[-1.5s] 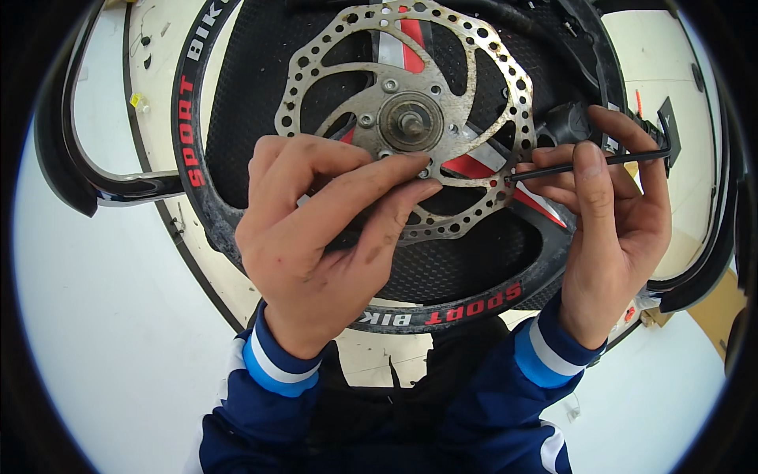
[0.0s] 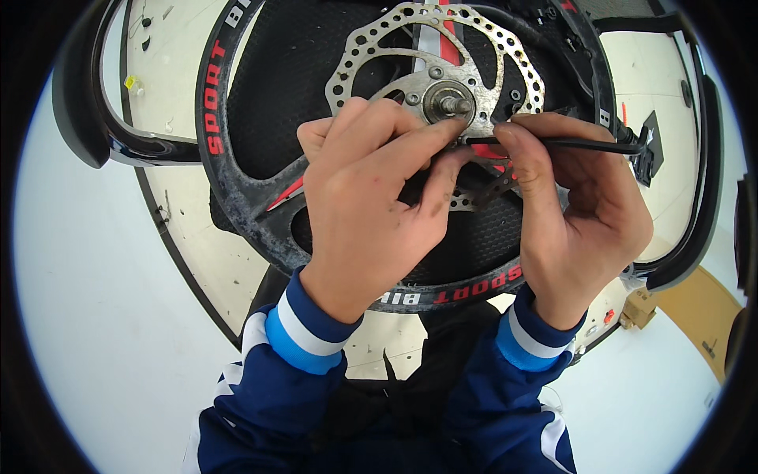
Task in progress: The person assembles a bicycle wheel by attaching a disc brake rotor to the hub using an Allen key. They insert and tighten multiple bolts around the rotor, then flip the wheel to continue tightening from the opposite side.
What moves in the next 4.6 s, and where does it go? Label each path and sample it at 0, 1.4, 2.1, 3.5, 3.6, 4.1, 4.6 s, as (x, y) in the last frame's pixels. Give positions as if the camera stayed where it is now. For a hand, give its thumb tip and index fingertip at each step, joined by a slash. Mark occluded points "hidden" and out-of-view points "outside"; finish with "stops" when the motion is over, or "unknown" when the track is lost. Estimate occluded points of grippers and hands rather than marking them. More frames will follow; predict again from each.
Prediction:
black L-shaped Allen key: (557, 142) (555, 142) (546, 152) (568, 163) (566, 147) (506, 134) (635, 100)
left hand: (438, 156)/(456, 132) (448, 156)/(450, 146) (446, 162)/(457, 139) (447, 161)/(453, 144) (446, 158)/(450, 144) (456, 156)/(468, 144) (468, 144)/(485, 114)
right hand: (510, 135)/(526, 113) (496, 133)/(511, 118) (481, 140)/(502, 122) (677, 192)/(562, 188) (673, 198)/(561, 166) (528, 140)/(529, 122) unknown

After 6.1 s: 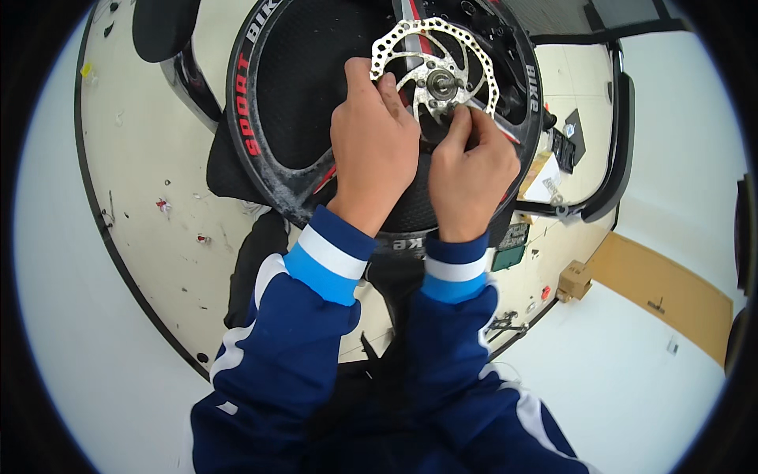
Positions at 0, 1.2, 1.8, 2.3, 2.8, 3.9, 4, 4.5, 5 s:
black L-shaped Allen key: hidden (410, 120) (410, 49) (392, 95) (484, 120) (524, 71) (519, 66) (522, 78) (506, 91)
silver disc brake rotor: (438, 83) (424, 78) (424, 83) (420, 79) (436, 98) stops
left hand: (396, 79)/(384, 82) (384, 79)/(376, 81) (384, 75)/(387, 74) (386, 67)/(387, 60) (459, 159)/(466, 114) (511, 78)/(508, 52) (510, 79)/(503, 52) (512, 84)/(510, 69) (495, 97)/(502, 84)
right hand: (464, 109)/(461, 110) (405, 132)/(419, 121) (411, 59)/(422, 56) (406, 105)/(404, 82) (537, 108)/(512, 104) (484, 91)/(483, 80) (475, 87)/(473, 78) (471, 92)/(471, 85) (467, 105)/(477, 86)

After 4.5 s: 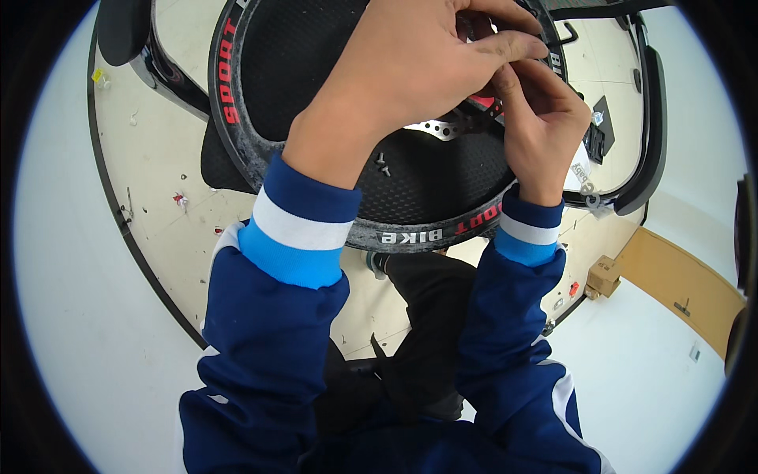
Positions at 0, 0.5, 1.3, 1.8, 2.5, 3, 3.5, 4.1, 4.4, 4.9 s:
black L-shaped Allen key: (547, 45) (532, 60) (540, 54) (537, 60) (555, 44) (527, 24) (532, 61) (526, 38) (536, 56) (533, 67)
black three-spoke bicycle wheel: (388, 81) (388, 81) (388, 81) (388, 81) (388, 81) (388, 81) (401, 61) (402, 61) (409, 56) (398, 59)
silver disc brake rotor: (448, 69) (448, 69) (448, 69) (448, 69) (448, 69) (448, 69) (459, 38) stops
left hand: (537, 47)/(533, 33) (520, 63)/(526, 49) (524, 61)/(529, 44) (511, 70)/(520, 54) (530, 53)/(532, 38) (518, 42)/(518, 28) outside (411, 11)/outside (415, 4)/outside outside
right hand: (494, 64)/(493, 58) (490, 78)/(500, 57) (547, 13)/(559, 60) (562, 68)/(575, 54) (591, 74)/(571, 45) (589, 59)/(557, 29) (595, 105)/(580, 78) (556, 39)/(559, 20) (579, 67)/(581, 54) (565, 54)/(549, 61)

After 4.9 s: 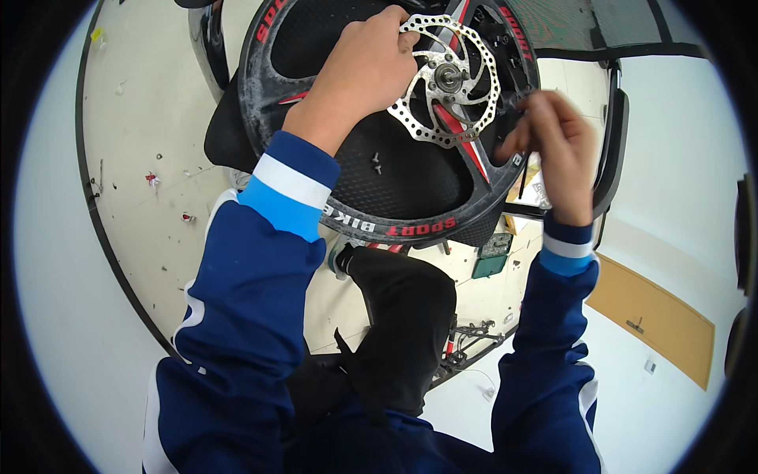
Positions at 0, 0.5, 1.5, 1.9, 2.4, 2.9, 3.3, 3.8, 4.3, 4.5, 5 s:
black L-shaped Allen key: (500, 111) (472, 102) (485, 108) (488, 107) hidden hidden hidden (486, 98) (564, 115) (535, 102) (511, 98)
black three-spoke bicycle wheel: (388, 85) (392, 84) (399, 77) (403, 78) (404, 87) (409, 89) (413, 87) (404, 89) (402, 88) (395, 89) (407, 92)
left hand: (411, 36)/(405, 25) (416, 37)/(409, 26) (442, 58)/(417, 43) (433, 72)/(412, 50) (419, 74)/(408, 74) (419, 87)/(408, 81) (414, 77)/(415, 81) (408, 80)/(412, 80) (397, 67)/(385, 77) (430, 50)/(409, 36) (465, 102)/(486, 96)
right hand: (529, 104)/(515, 107) (469, 104)/(471, 101) (477, 109)/(474, 117) (484, 108)/(485, 111) (484, 102)/(482, 110) (466, 105)/(469, 113) (467, 100)/(470, 106) (491, 112)/(472, 97) (588, 107)/(583, 92) (565, 98)/(562, 83) (526, 101)/(532, 81)

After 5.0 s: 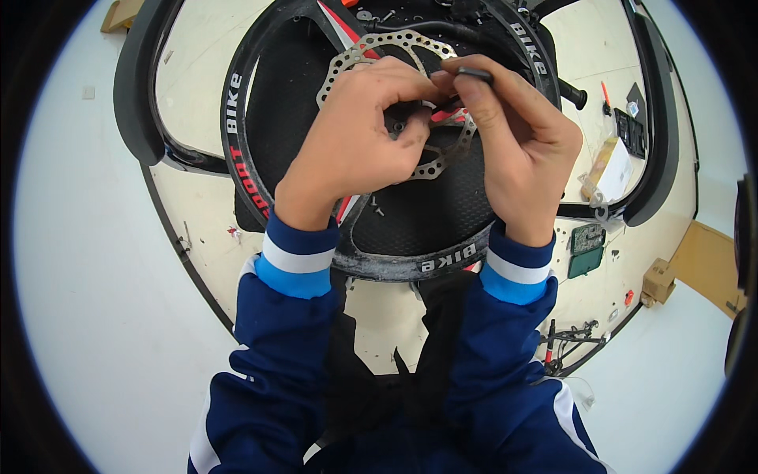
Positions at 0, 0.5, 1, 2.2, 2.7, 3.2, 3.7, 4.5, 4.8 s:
black L-shaped Allen key: (457, 88) (468, 80) (456, 84) (452, 82) (452, 73) (462, 65) (431, 83) (453, 76) (462, 73)
left hand: (417, 114)/(440, 96) (431, 109)/(434, 95) (422, 114)/(434, 97) (429, 108)/(428, 88) (431, 112)/(426, 96) (433, 109)/(427, 92) (426, 110)/(427, 89) (419, 109)/(432, 92) (427, 109)/(439, 90)
right hand: (463, 86)/(458, 56) (452, 90)/(464, 72) (452, 98)/(448, 70) (456, 91)/(444, 66) (473, 64)/(433, 64) (452, 65)/(458, 37) (433, 92)/(408, 71) (442, 33)/(417, 34) (518, 68)/(490, 45)

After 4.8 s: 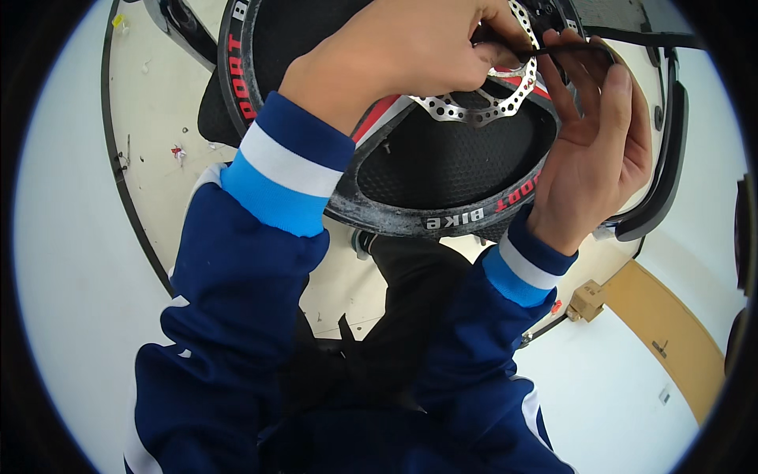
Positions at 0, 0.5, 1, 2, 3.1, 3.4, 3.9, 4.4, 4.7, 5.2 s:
black L-shaped Allen key: (563, 49) (572, 38) (540, 34) (554, 70) (497, 70) (478, 74) (472, 73) (473, 74) (474, 74) (504, 79)
left hand: (504, 60)/(521, 50) (505, 55)/(519, 43) (502, 56)/(511, 38) (425, 20)/(429, 4) (414, 32)/(396, 30) (426, 29)/(405, 27) (438, 31)/(405, 45) stops
right hand: (622, 76)/(598, 44) (574, 33)/(575, 10) (536, 46)/(552, 31) (565, 67)/(567, 53) (484, 73)/(487, 64) (479, 74)/(481, 62) (471, 80)/(474, 71) (467, 80)/(473, 75) (470, 89)/(480, 76) (510, 89)/(502, 32)

